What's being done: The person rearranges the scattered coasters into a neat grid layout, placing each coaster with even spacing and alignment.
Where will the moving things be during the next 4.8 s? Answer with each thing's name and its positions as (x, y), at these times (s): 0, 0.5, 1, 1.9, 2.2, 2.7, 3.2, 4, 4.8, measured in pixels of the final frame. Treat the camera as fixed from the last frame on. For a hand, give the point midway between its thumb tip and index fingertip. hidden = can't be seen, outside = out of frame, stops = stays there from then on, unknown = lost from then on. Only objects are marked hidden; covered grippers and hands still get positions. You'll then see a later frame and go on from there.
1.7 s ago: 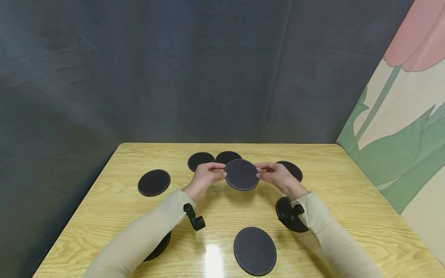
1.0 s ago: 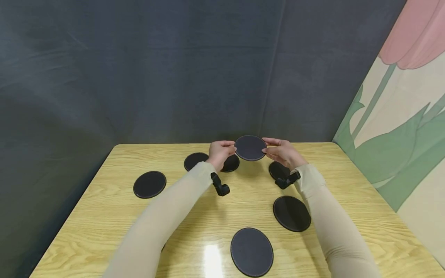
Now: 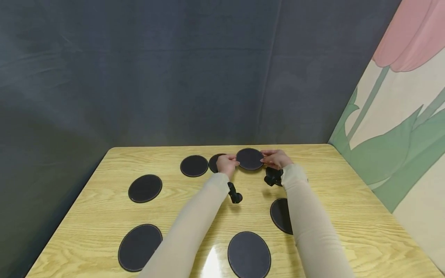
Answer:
left hand: (243, 159) (244, 162) (244, 162) (244, 163) (244, 163) (245, 163) (254, 158) (272, 170) (276, 173)
right hand: (265, 156) (266, 159) (266, 159) (266, 161) (266, 162) (267, 160) (280, 152) (302, 160) (302, 165)

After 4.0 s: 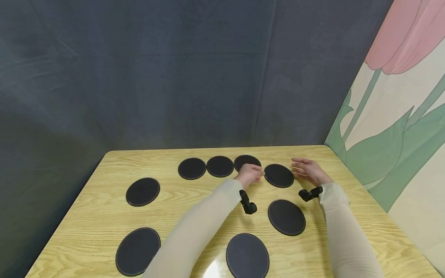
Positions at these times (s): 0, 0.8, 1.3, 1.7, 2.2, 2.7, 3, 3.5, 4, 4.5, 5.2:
round black coaster: (279, 175) (279, 175) (278, 176) (274, 172) (261, 166) (241, 165) (230, 167) (209, 174) (193, 179) (186, 186) (186, 192)
left hand: (269, 171) (273, 174) (273, 174) (267, 169) (253, 163) (235, 161) (223, 163) (203, 169) (186, 175) (180, 182) (180, 189)
right hand: (299, 161) (298, 166) (297, 167) (292, 169) (281, 163) (264, 159) (252, 162) (233, 168) (216, 174) (210, 181) (207, 186)

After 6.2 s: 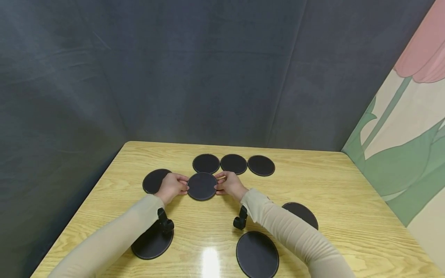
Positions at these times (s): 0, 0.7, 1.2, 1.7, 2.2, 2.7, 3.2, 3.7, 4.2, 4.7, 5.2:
left hand: (194, 184) (194, 185) (194, 185) (194, 185) (194, 185) (194, 186) (195, 184) (203, 175) (223, 184) (238, 203) (246, 231)
right hand: (219, 183) (219, 185) (219, 186) (219, 185) (219, 185) (220, 186) (219, 184) (229, 180) (252, 188) (268, 208) (273, 229)

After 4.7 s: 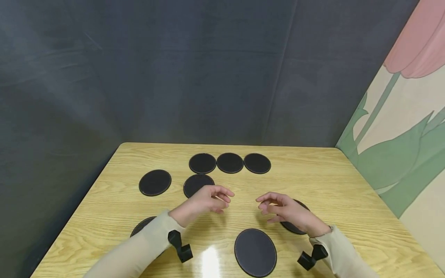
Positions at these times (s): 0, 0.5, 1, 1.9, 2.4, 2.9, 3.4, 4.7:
round black coaster: (255, 253) (255, 253) (255, 253) (251, 239) (251, 233) (249, 227) (246, 224) (240, 215)
left hand: (236, 201) (244, 228) (245, 236) (240, 228) (240, 224) (237, 217) (235, 212) (229, 203)
right hand: (265, 205) (270, 225) (273, 232) (269, 226) (268, 221) (268, 217) (265, 215) (259, 206)

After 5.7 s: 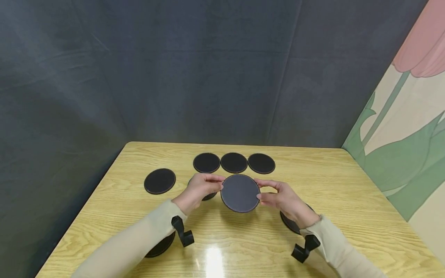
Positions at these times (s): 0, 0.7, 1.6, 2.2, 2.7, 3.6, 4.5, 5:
round black coaster: (241, 193) (240, 172) (240, 170) (235, 173) (234, 179) (233, 184) stops
left hand: (229, 183) (229, 165) (229, 163) (227, 168) (227, 173) (227, 178) stops
right hand: (261, 188) (261, 166) (260, 165) (254, 168) (251, 176) (250, 182) stops

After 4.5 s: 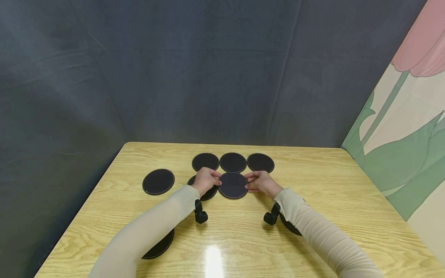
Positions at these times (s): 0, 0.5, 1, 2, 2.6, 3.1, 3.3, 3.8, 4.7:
left hand: (227, 180) (227, 181) (228, 182) (228, 182) (225, 170) (246, 169) (254, 175) (278, 197) (286, 209)
right hand: (249, 182) (250, 183) (251, 183) (250, 184) (259, 176) (287, 177) (294, 185) (314, 195) (320, 206)

